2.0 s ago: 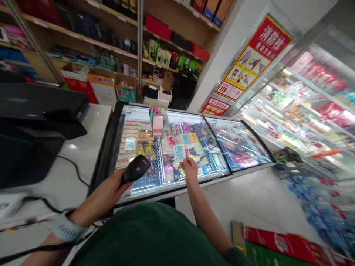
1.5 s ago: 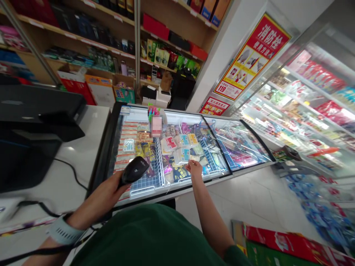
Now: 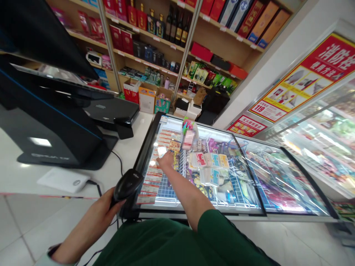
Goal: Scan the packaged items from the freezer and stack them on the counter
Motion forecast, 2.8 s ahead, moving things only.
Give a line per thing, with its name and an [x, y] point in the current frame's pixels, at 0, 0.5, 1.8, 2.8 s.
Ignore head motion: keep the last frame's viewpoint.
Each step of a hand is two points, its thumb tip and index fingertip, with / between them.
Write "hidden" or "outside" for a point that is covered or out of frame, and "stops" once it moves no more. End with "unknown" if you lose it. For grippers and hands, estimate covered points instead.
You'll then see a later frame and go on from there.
black barcode scanner: [128, 185] [156, 180] [186, 196] [182, 192]
white packet with blue label: [162, 151] [180, 165] [204, 181] [215, 179]
left hand: [125, 198]/[124, 192] [152, 192]/[151, 182] [181, 210]/[180, 200] [179, 205]/[177, 194]
right hand: [158, 159]/[168, 152] [180, 174]/[187, 164] [205, 191]/[213, 182] [215, 187]/[224, 183]

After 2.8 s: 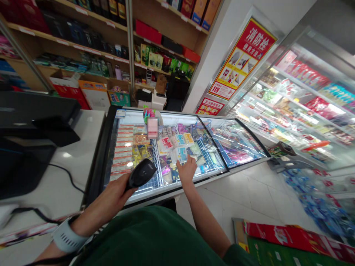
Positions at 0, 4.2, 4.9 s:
black barcode scanner: [142, 174] [211, 162] [210, 163]
left hand: [138, 186]/[138, 177] [186, 156]/[179, 159] [186, 157]/[177, 159]
right hand: [180, 161]/[188, 155] [209, 168]/[207, 170] [209, 169]/[208, 169]

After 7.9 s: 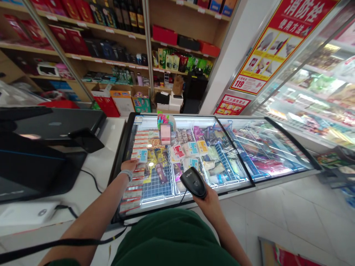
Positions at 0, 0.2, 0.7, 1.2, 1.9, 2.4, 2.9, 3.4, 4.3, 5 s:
black barcode scanner: [193, 182] [195, 183] [208, 182] [222, 188] [210, 183] [191, 185] [187, 185] [185, 184] [192, 184] [194, 183]
white packet with blue label: [192, 163] [192, 163] [192, 163] [192, 163] [180, 168] [164, 165] [161, 165] [159, 165] [143, 156] [143, 155]
left hand: [140, 161]/[138, 164] [141, 161]/[139, 165] [164, 163]/[160, 167] [196, 173]/[187, 172] [179, 173]/[175, 175] [161, 171]/[157, 171] [156, 171]/[153, 171] [154, 172]/[151, 172] [143, 161]/[140, 163] [149, 159]/[135, 152]
right hand: [196, 196]/[194, 188] [197, 196]/[196, 190] [208, 195]/[208, 188] [221, 199]/[221, 192] [213, 197]/[211, 189] [197, 198]/[196, 193] [193, 197]/[192, 193] [192, 196]/[190, 191] [198, 196]/[197, 191] [198, 195]/[198, 190]

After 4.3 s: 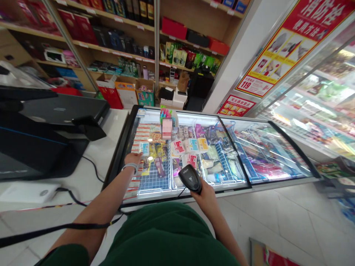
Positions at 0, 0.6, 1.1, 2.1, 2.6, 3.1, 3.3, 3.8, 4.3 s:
black barcode scanner: [190, 178] [192, 178] [193, 179] [198, 183] [217, 182] [233, 189] [238, 193] [213, 185] [181, 178]
white packet with blue label: [144, 149] [144, 147] [141, 147] [135, 146] stops
white packet with red label: [191, 161] [191, 161] [191, 161] [191, 161] [191, 161] [191, 161] [191, 161] [182, 163] [159, 160]
left hand: [143, 153]/[140, 155] [150, 152]/[136, 143] [144, 149]/[134, 139] unknown
right hand: [194, 191]/[194, 186] [195, 189]/[195, 185] [196, 191]/[195, 184] [200, 195]/[200, 188] [213, 190]/[215, 186] [229, 195]/[228, 194] [233, 199]/[232, 197] [215, 198]/[215, 192] [188, 191]/[188, 185]

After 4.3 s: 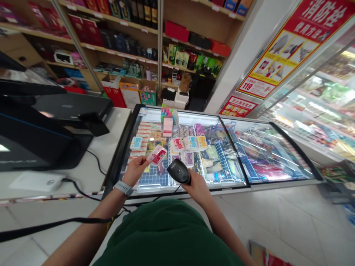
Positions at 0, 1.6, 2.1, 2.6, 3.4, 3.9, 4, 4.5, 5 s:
black barcode scanner: [179, 171] [184, 170] [196, 174] [223, 185] [186, 173] [176, 172] [176, 172] [182, 173] [183, 173]
white packet with red label: [158, 154] hidden [137, 143] [137, 143] [137, 143] [137, 143] [137, 143] hidden hidden
white packet with purple label: [188, 159] [188, 159] [188, 159] [187, 159] [166, 159] [158, 159] [157, 159] [136, 143] [137, 142]
right hand: [185, 183]/[184, 178] [187, 181]/[188, 176] [198, 185]/[198, 180] [221, 193]/[222, 189] [191, 186]/[191, 180] [182, 184]/[181, 178] [182, 184]/[180, 177] [185, 183]/[186, 179] [187, 185]/[187, 179]

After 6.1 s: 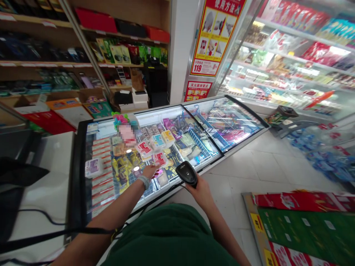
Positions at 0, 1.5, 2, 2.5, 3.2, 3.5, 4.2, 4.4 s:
black barcode scanner: [187, 174] [148, 177] [152, 176] [152, 177] [174, 178] [188, 177] [196, 176] [196, 177]
white packet with red label: [159, 159] [118, 168] [92, 167] stops
left hand: [163, 164]/[158, 169] [108, 177]/[110, 179] [84, 174]/[83, 176] [82, 173]/[82, 177] [138, 160]/[144, 153] [161, 161]/[167, 156] [166, 165]/[160, 162] [165, 165]/[158, 168]
right hand: [188, 184]/[188, 176] [156, 186]/[154, 181] [159, 185]/[159, 180] [159, 186]/[158, 181] [177, 188]/[177, 183] [188, 187]/[189, 180] [195, 185]/[196, 179] [196, 185]/[197, 179]

